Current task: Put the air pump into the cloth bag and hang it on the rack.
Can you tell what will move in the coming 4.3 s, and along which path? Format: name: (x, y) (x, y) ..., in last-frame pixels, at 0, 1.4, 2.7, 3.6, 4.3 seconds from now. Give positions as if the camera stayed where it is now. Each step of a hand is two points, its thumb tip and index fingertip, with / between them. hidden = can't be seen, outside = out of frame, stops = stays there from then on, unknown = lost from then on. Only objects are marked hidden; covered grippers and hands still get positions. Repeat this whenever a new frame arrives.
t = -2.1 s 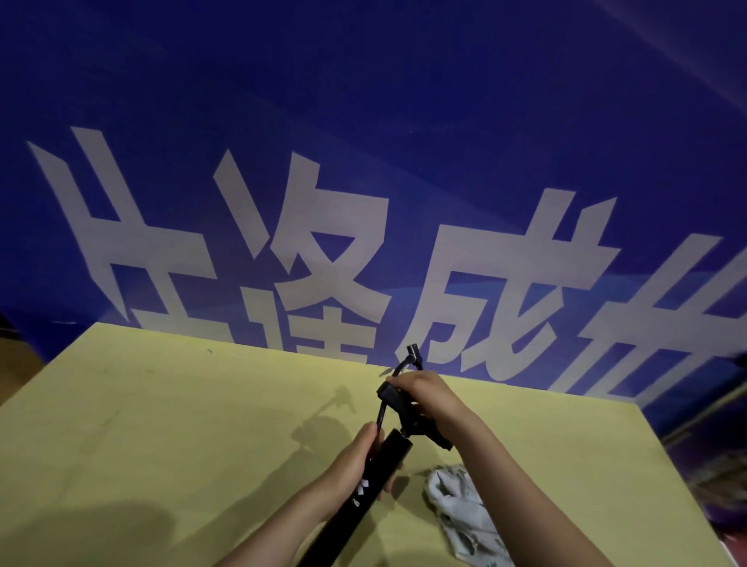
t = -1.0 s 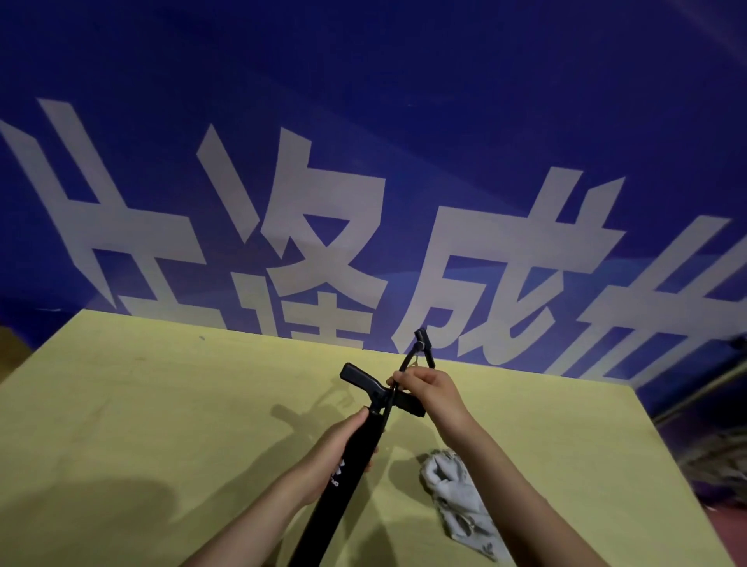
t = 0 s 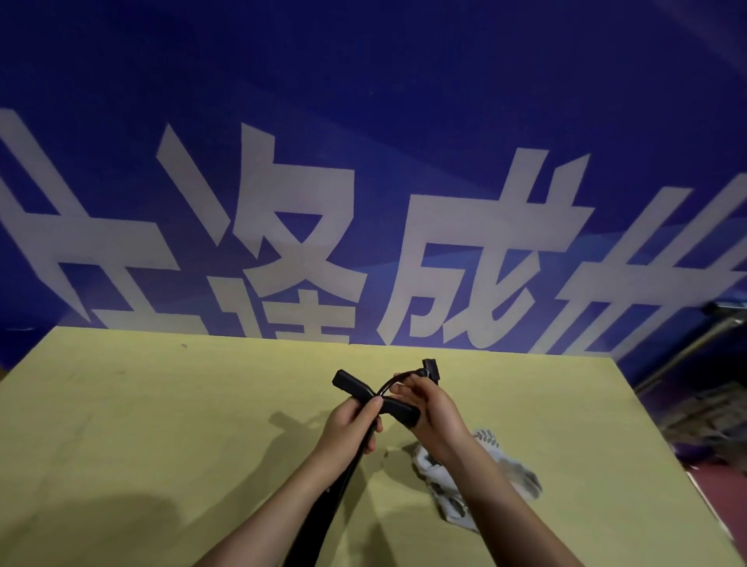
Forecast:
black hand air pump with hose: (348, 458) (484, 424) (569, 420) (490, 436) (467, 417)
white leaf-print drawstring cloth bag: (458, 485) (458, 485) (471, 493) (447, 495) (399, 497)
left hand: (377, 400)/(380, 417) (401, 435)/(416, 456) (476, 434)/(480, 443) (449, 378)/(454, 395) (414, 388)/(421, 412)
right hand: (408, 379)/(397, 384) (491, 403)/(485, 409) (526, 430)/(518, 429) (470, 406)/(483, 397) (470, 381)/(483, 354)

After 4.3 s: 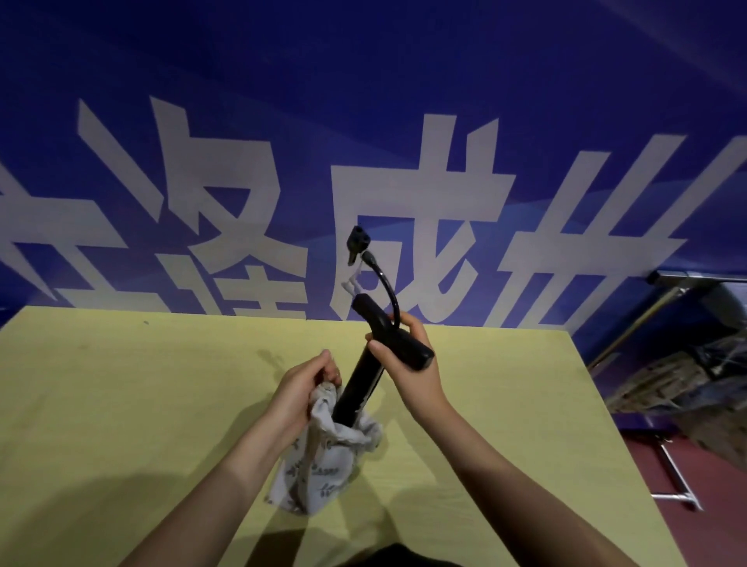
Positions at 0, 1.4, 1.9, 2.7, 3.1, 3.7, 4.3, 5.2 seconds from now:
black hand air pump with hose: (365, 376) (336, 355) (313, 343) (320, 333) (362, 356) (403, 374) (349, 361) (356, 338)
white leaf-print drawstring cloth bag: (321, 456) (324, 413) (310, 397) (324, 401) (372, 428) (402, 445) (362, 433) (345, 411)
left hand: (330, 353)/(332, 374) (306, 333)/(311, 320) (287, 322)/(290, 310) (293, 314)/(297, 306) (335, 338)/(338, 325) (381, 357)/(384, 348) (329, 361)/(332, 352) (353, 344)/(360, 331)
right hand: (371, 343)/(386, 318) (379, 362)/(372, 364) (372, 340)/(371, 346) (396, 344)/(396, 351) (435, 365)/(438, 362) (447, 372)/(444, 383) (418, 348)/(434, 355) (413, 317)/(415, 327)

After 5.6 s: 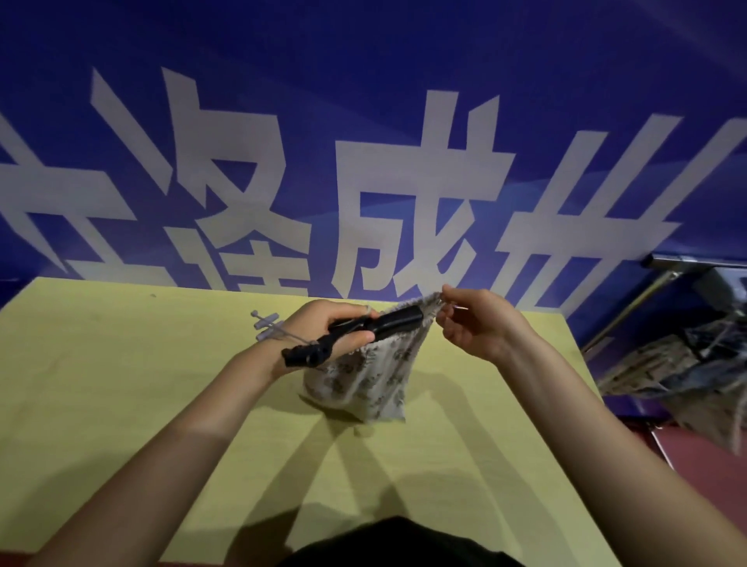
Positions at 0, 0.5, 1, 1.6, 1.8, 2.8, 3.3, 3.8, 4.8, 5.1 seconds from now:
black hand air pump with hose: (373, 326) (407, 331) (495, 338) (541, 343) (536, 342) (509, 345) (582, 342) (688, 362) (627, 338) (593, 335)
white leaf-print drawstring cloth bag: (365, 374) (410, 411) (494, 366) (542, 415) (532, 408) (529, 402) (591, 415) (701, 415) (662, 399) (630, 392)
left hand: (374, 336)/(382, 313) (395, 334)/(408, 321) (497, 332)/(481, 318) (478, 321)/(500, 315) (494, 324)/(509, 304) (500, 350)/(516, 294) (590, 340)/(591, 312) (683, 363)/(689, 343) (614, 281)/(640, 285) (583, 280)/(614, 277)
right hand: (436, 293)/(437, 298) (470, 306)/(461, 310) (511, 337)/(533, 328) (571, 334)/(576, 335) (561, 335)/(568, 337) (549, 332)/(544, 332) (651, 344)/(647, 321) outside (654, 321)/(643, 285) (601, 316)/(602, 281)

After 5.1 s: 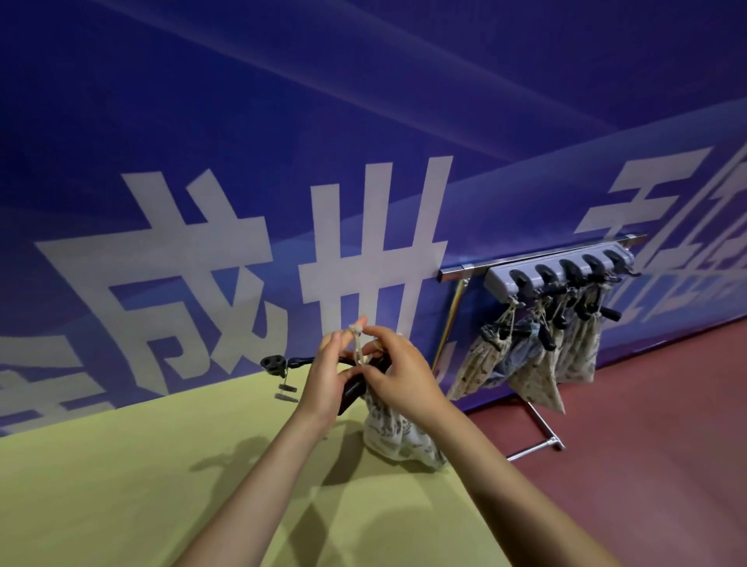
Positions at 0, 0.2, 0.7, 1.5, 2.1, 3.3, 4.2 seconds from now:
black hand air pump with hose: (360, 383) (357, 389) (432, 344) (656, 364) (659, 331) (652, 306) (645, 303)
white leaf-print drawstring cloth bag: (399, 433) (401, 430) (465, 408) (715, 388) (670, 347) (646, 320) (644, 322)
left hand: (338, 331)/(368, 319) (341, 331)/(370, 325) (409, 306)/(427, 309) (586, 305)/(597, 309) (624, 303)/(628, 311) (630, 281)/(635, 289) (624, 276)/(616, 279)
right hand: (363, 362)/(357, 326) (362, 356)/(354, 336) (466, 314)/(451, 295) (672, 315)/(662, 313) (691, 282)/(679, 274) (653, 276)/(655, 271) (633, 273)/(636, 275)

